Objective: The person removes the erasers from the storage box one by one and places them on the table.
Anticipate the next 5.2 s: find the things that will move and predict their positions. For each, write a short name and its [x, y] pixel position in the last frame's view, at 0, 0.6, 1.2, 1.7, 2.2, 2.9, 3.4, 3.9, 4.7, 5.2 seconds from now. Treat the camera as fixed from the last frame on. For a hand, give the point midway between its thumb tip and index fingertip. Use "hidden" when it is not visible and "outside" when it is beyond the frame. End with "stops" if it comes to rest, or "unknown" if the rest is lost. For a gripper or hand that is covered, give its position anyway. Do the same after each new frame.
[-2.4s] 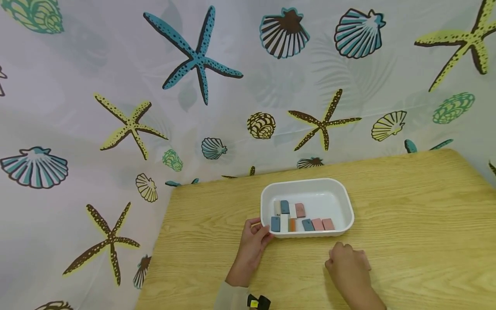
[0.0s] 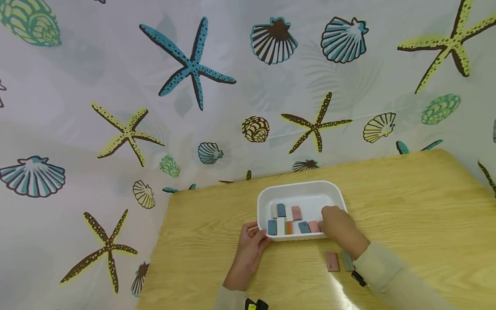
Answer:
pink eraser: hidden hidden hidden hidden hidden [310, 207] [324, 211] [343, 220] [369, 251] [374, 257]
right hand: [322, 220] [319, 218] [318, 217] [319, 220] [316, 218] [309, 202] [323, 206] [339, 212] [364, 243] [369, 249]

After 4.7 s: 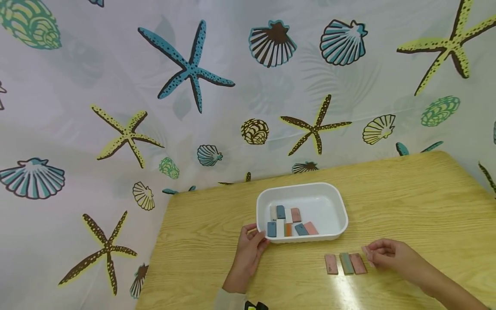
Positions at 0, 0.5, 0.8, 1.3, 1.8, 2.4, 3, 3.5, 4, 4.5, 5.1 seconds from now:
pink eraser: [311, 228] [311, 228] [311, 228] [311, 228] [311, 228] [311, 228] [311, 228] [309, 226] [306, 226] [306, 226] [303, 220]
right hand: [364, 246] [368, 252] [366, 253] [366, 256] [363, 247] [334, 220] [315, 221] [310, 223] [306, 223] [306, 224] [303, 216]

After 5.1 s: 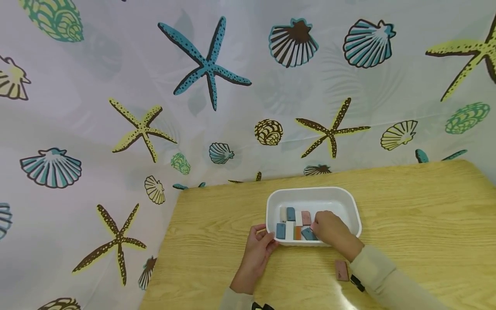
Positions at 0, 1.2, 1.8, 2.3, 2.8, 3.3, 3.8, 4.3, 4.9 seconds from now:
pink eraser: [313, 226] [313, 220] [335, 246] [367, 263] [396, 260] [399, 266] [396, 278] stops
right hand: [313, 222] [314, 214] [330, 239] [360, 250] [388, 253] [390, 260] [389, 271] [366, 241] [315, 229]

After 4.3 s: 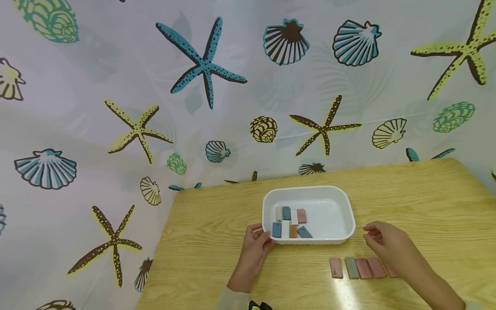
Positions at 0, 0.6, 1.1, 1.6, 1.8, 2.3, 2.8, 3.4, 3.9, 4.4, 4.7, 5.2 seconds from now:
blue eraser: [304, 232] [304, 232] [303, 226] [301, 226] [301, 227] [297, 214] [310, 209] [339, 217] [379, 230] [390, 245] [395, 252] [404, 255]
right hand: [358, 229] [311, 221] [303, 221] [301, 226] [301, 226] [296, 210] [308, 204] [333, 209] [372, 224] unknown

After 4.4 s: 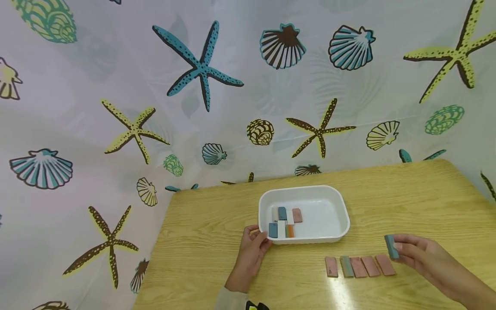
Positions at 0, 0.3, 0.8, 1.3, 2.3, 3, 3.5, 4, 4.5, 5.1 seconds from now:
blue eraser: [385, 246] [390, 253] [399, 255] [394, 255] hidden [396, 258] stops

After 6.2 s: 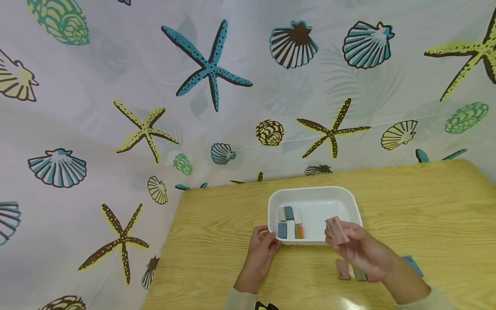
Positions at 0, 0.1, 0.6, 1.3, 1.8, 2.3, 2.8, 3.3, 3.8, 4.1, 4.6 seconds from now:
pink eraser: [337, 230] [336, 233] [331, 250] [327, 264] [318, 265] [319, 265] [321, 267] stops
right hand: [333, 224] [332, 227] [327, 241] [323, 258] [318, 265] [319, 266] [310, 257] [309, 229] [301, 229] [300, 229] [300, 224]

